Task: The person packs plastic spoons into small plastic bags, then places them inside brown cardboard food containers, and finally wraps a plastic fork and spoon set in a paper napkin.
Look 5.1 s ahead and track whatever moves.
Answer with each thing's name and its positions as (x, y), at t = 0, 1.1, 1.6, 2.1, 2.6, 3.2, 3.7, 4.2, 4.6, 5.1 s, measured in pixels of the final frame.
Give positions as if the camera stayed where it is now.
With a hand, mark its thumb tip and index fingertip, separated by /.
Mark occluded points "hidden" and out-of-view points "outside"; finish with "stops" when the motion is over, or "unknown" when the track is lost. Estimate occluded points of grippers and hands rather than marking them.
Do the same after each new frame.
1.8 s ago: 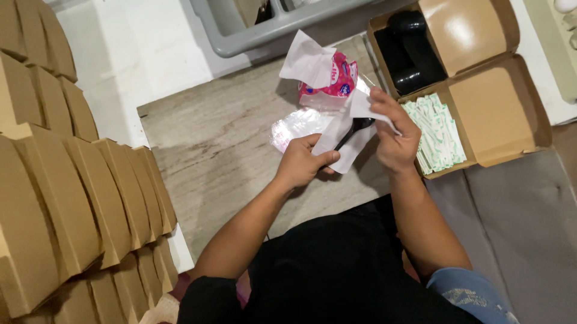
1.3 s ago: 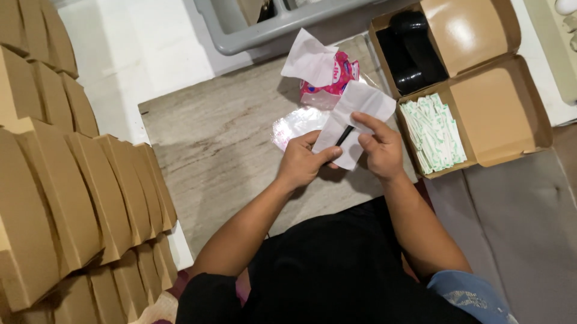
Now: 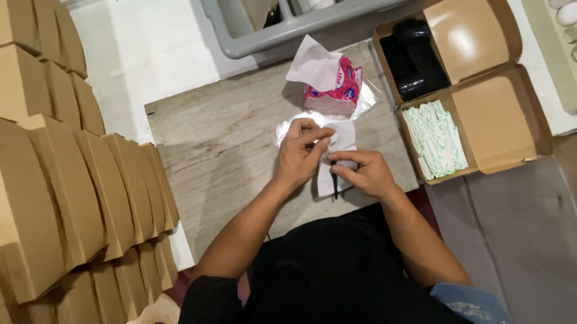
black plastic fork and spoon set: (334, 165) (331, 161) (328, 161) (324, 165) (349, 134) (354, 128) (358, 120) (357, 122) (363, 128) (366, 129)
white paper napkin: (337, 157) (334, 158) (330, 160) (326, 165) (354, 133) (357, 127) (359, 119) (358, 120) (364, 124) (367, 125)
left hand: (326, 139)/(331, 130) (324, 137)/(323, 119) (321, 132)/(318, 122) (323, 132)/(320, 123) (332, 143)/(329, 134) (338, 150)/(340, 145) (351, 153)/(351, 147) (347, 149)/(343, 153) (340, 148)/(334, 146) (342, 157)/(344, 152)
right hand: (333, 169)/(331, 158) (332, 169)/(374, 125) (331, 169)/(380, 133) (332, 174)/(326, 142) (359, 145)/(364, 112) (348, 145)/(370, 109) (348, 131)/(371, 103) (348, 136)/(368, 112) (353, 138)/(375, 115) (351, 148)/(382, 113)

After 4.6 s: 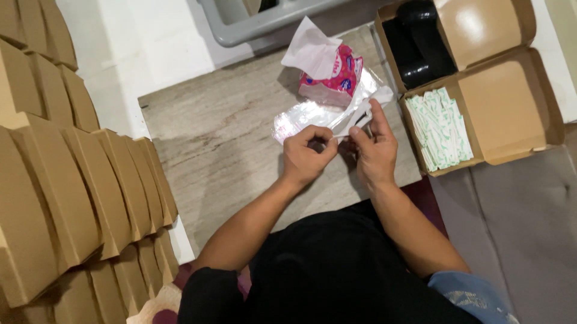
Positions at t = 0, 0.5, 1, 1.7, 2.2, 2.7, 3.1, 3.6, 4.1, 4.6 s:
black plastic fork and spoon set: (362, 118) (365, 120) (374, 125) (388, 124) (376, 105) (338, 114) (323, 111) (321, 104) (331, 101) (309, 157)
white paper napkin: (362, 114) (366, 115) (376, 120) (392, 118) (378, 98) (337, 107) (320, 106) (321, 98) (332, 94) (308, 149)
small clear plastic bag: hidden hidden hidden (327, 109) (328, 110) (271, 112) (280, 113) (280, 111) (278, 109) (273, 100)
left hand: (337, 140)/(332, 137) (339, 149)/(342, 143) (346, 155)/(346, 152) (341, 139)/(330, 134) (302, 131)/(305, 131) (274, 146)/(272, 138) (307, 150)/(307, 140) (298, 144)/(283, 123) (290, 129)/(290, 125) (288, 102)/(283, 95)
right hand: (351, 129)/(375, 104) (350, 139)/(381, 102) (358, 142)/(388, 110) (377, 136)/(409, 106) (363, 120)/(395, 84) (329, 130)/(351, 83) (319, 129)/(330, 86) (314, 122)/(326, 77) (323, 126)/(337, 79) (313, 172)/(306, 130)

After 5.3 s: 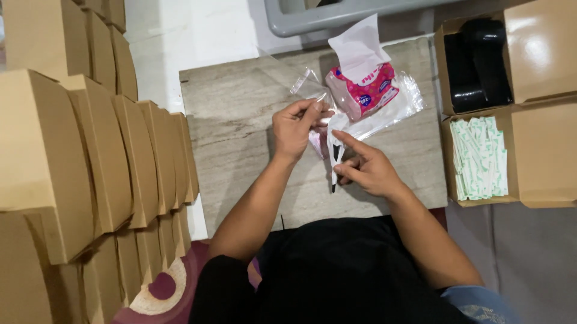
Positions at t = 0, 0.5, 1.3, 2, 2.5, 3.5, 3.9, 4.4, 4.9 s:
black plastic fork and spoon set: (336, 153) (335, 157) (333, 143) (309, 128) (312, 132) (312, 129) (316, 125) (317, 125) (320, 119)
white paper napkin: (336, 147) (335, 151) (331, 134) (307, 120) (310, 124) (311, 121) (316, 116) (314, 116) (318, 110)
small clear plastic bag: (311, 97) (310, 95) (308, 90) (277, 62) (291, 80) (298, 84) (304, 90) stops
left hand: (320, 103)/(322, 100) (316, 101)/(317, 97) (311, 92)/(305, 89) (288, 75)/(283, 73) (287, 78)/(280, 73) (300, 89)/(293, 79) (309, 101)/(304, 83) (306, 95)/(306, 91) (313, 109)/(313, 106)
right hand: (336, 171)/(336, 131) (336, 174)/(332, 137) (337, 159)/(333, 123) (315, 148)/(304, 109) (318, 150)/(308, 115) (314, 146)/(307, 108) (319, 140)/(325, 102) (321, 140)/(336, 85) (325, 134)/(344, 81)

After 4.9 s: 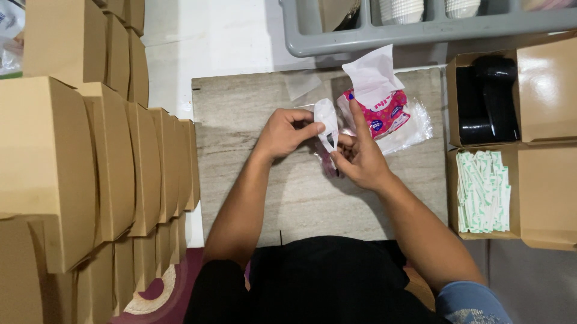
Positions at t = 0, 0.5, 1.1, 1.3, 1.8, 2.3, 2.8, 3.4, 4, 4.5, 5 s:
black plastic fork and spoon set: (329, 138) (326, 137) (322, 122) (316, 115) (320, 110) (313, 105) (309, 102) (361, 143) (360, 136) (351, 128) (348, 125)
white paper napkin: (327, 129) (321, 128) (316, 112) (310, 106) (314, 102) (308, 100) (303, 93) (357, 135) (355, 128) (344, 120) (341, 118)
small clear plastic bag: (315, 111) (307, 108) (312, 104) (310, 103) (313, 101) (309, 102) (301, 92) (355, 135) (354, 130) (345, 125) (342, 124)
green and white toothpick packet: hidden hidden hidden hidden hidden hidden hidden (489, 194) (496, 205) (394, 192) (388, 183)
left hand: (324, 129)/(323, 125) (323, 119)/(321, 112) (328, 121)/(317, 129) (323, 114)/(311, 125) (326, 121)/(316, 121) (326, 118)/(316, 122) (322, 115)/(314, 118) (366, 155)/(360, 156) (366, 148)/(361, 147) (358, 137)/(352, 140) (356, 135)/(351, 136)
right hand: (333, 153)/(356, 103) (334, 151)/(356, 103) (332, 148)/(353, 107) (332, 147)/(334, 138) (339, 143)/(336, 133) (331, 149)/(344, 125) (341, 167)/(342, 136) (485, 192)/(488, 189) (492, 199)/(501, 202) (407, 211)/(410, 202) (399, 202)/(402, 193)

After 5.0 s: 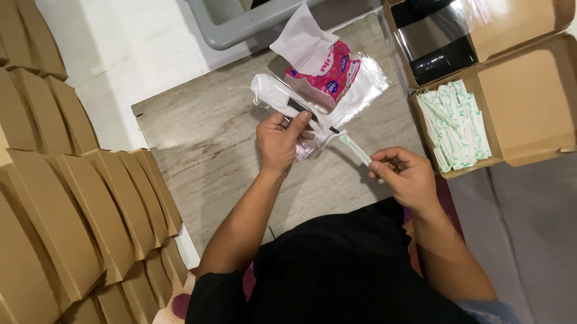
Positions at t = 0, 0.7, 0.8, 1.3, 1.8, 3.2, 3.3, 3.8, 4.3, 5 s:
black plastic fork and spoon set: (297, 106) (313, 114) (316, 119) (317, 119) (309, 111) (297, 101) (290, 100) (295, 103) (284, 105) (307, 112)
white paper napkin: (287, 102) (301, 105) (305, 109) (311, 111) (302, 105) (291, 92) (282, 92) (287, 96) (275, 100) (301, 102)
small clear plastic bag: (290, 107) (309, 117) (312, 120) (313, 118) (308, 113) (298, 104) (288, 102) (294, 105) (283, 107) (306, 111)
green and white toothpick packet: (357, 150) (344, 145) (341, 145) (339, 137) (329, 133) (311, 116) (302, 112) (308, 118) (302, 118) (318, 126)
left hand: (307, 113)/(304, 116) (323, 126)/(317, 127) (327, 130)/(320, 130) (332, 136)/(326, 134) (329, 129)/(320, 129) (325, 127)/(310, 133) (321, 124)/(304, 134) (319, 127)/(306, 133) (320, 120)/(309, 129) (331, 132)/(313, 140)
right hand: (373, 165)/(373, 156) (359, 161)/(361, 152) (356, 158)/(360, 150) (354, 152)/(365, 148) (347, 153)/(354, 145) (343, 144)/(347, 135) (349, 146)/(348, 131) (336, 149)/(340, 132) (337, 143)/(345, 129) (332, 149)/(340, 134)

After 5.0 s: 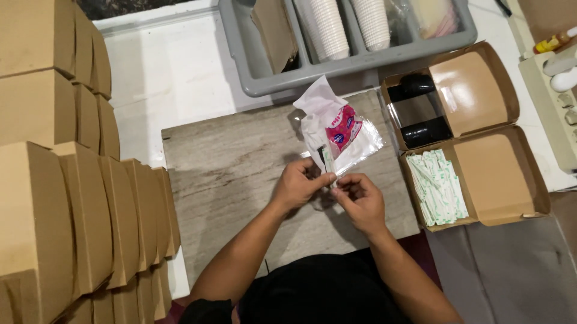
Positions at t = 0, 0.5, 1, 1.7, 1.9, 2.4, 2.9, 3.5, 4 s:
black plastic fork and spoon set: (321, 153) (342, 173) (356, 174) (293, 166) (244, 162) (215, 164) (191, 162) stops
white paper napkin: (317, 145) (346, 164) (360, 167) (296, 159) (243, 157) (213, 159) (189, 157) stops
small clear plastic bag: (321, 152) (343, 171) (356, 173) (293, 165) (243, 163) (215, 164) (190, 162) stops
green and white toothpick packet: (329, 166) (341, 189) (348, 188) (288, 185) (247, 182) (223, 176) (199, 173) (201, 177) (201, 177)
left hand: (337, 174)/(321, 178) (341, 202)/(333, 197) (337, 204)/(337, 194) (271, 203)/(272, 195) (237, 205)/(235, 197) (247, 203)/(235, 189) (215, 197)/(210, 187) (333, 189)/(331, 178) (365, 214)/(366, 210)
right hand: (333, 191)/(342, 180) (357, 174)/(359, 156) (361, 165)/(370, 152) (300, 160)/(306, 142) (248, 154)/(250, 130) (277, 209)/(270, 202) outside (404, 204)/(405, 199) (457, 188)/(462, 178)

